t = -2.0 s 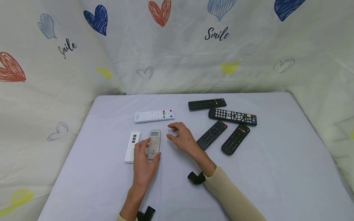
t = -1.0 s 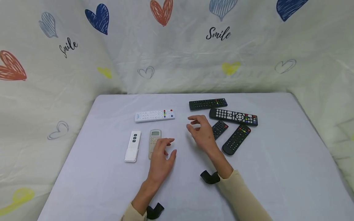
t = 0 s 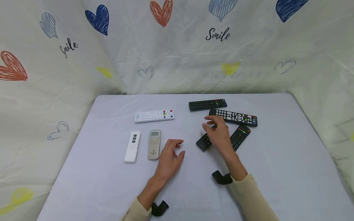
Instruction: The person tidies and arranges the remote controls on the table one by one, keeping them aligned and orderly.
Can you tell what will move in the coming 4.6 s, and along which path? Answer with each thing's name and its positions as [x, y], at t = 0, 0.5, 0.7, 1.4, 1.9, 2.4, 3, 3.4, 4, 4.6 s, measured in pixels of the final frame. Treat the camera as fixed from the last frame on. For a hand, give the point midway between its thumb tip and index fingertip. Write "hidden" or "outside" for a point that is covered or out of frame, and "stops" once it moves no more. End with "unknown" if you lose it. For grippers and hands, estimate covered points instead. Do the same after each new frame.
left hand: [189, 148] [192, 147] [193, 146] [196, 146] [197, 146] [202, 146] [204, 146] stops
right hand: [209, 121] [215, 121] [218, 121] [227, 122] [228, 124] [226, 126] [222, 128] [220, 129] [220, 127] [218, 125]

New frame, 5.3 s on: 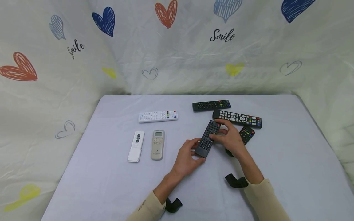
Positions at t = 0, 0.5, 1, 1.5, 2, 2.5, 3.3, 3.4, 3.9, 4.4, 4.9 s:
short black remote control: [207, 139] [205, 140] [202, 140] [200, 140] [198, 140] [196, 140] [193, 141] [192, 141] [190, 141] [188, 141] [186, 141]
left hand: [208, 150] [206, 150] [204, 151] [202, 151] [201, 151] [199, 151] [196, 152] [196, 152] [194, 152] [192, 152] [190, 152]
right hand: [218, 127] [215, 129] [211, 129] [209, 129] [206, 129] [204, 129] [200, 129] [199, 129] [197, 130] [195, 130] [193, 130]

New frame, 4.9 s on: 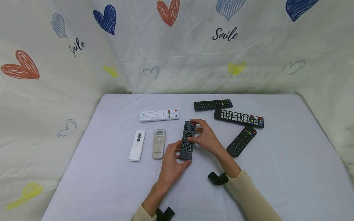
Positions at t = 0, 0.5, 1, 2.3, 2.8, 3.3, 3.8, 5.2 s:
short black remote control: [188, 141] [186, 141] [184, 142] [180, 143] stops
left hand: [191, 152] [190, 152] [189, 152] [184, 154] [183, 154] [182, 154] [182, 155] [164, 140]
right hand: [194, 130] [192, 130] [190, 130] [185, 131] [184, 132] [182, 132] [183, 133] [187, 126]

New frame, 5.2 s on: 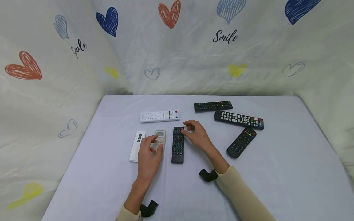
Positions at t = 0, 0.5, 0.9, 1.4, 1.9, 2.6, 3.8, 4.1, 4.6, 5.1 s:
left hand: [165, 141] [160, 132] [157, 128] [153, 124] [150, 122] [148, 121] [149, 120] [149, 120] [150, 122] [152, 122]
right hand: [187, 127] [188, 125] [186, 123] [186, 122] [185, 122] [184, 121] [185, 119] [185, 119] [186, 119] [188, 117]

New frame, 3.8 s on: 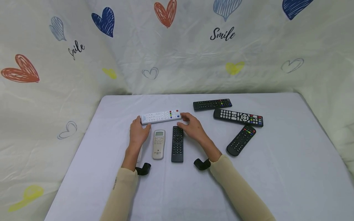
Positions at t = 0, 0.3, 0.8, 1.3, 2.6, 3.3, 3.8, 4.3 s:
long white remote with colored buttons: [161, 117] [161, 117] [162, 118] [163, 117] [174, 120] [176, 120] [177, 121] [178, 122]
left hand: [148, 120] [148, 120] [149, 122] [151, 122] [166, 129] [169, 131] [172, 133] [175, 133]
right hand: [183, 119] [184, 119] [185, 118] [187, 116] [195, 110] stops

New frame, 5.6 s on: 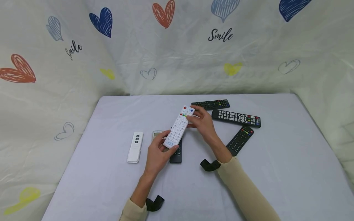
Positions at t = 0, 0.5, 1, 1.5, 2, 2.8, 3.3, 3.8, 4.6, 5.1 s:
long white remote with colored buttons: [179, 127] [182, 130] [184, 132] [186, 134] [188, 136] [190, 138] [191, 139] [193, 140] [194, 143] [195, 144]
left hand: [179, 139] [182, 142] [186, 146] [188, 149] [192, 151] [194, 153] [195, 154] [197, 156] [200, 158] [199, 159]
right hand: [193, 111] [194, 112] [196, 114] [196, 115] [197, 116] [198, 118] [199, 119] [199, 120] [200, 124] [200, 126]

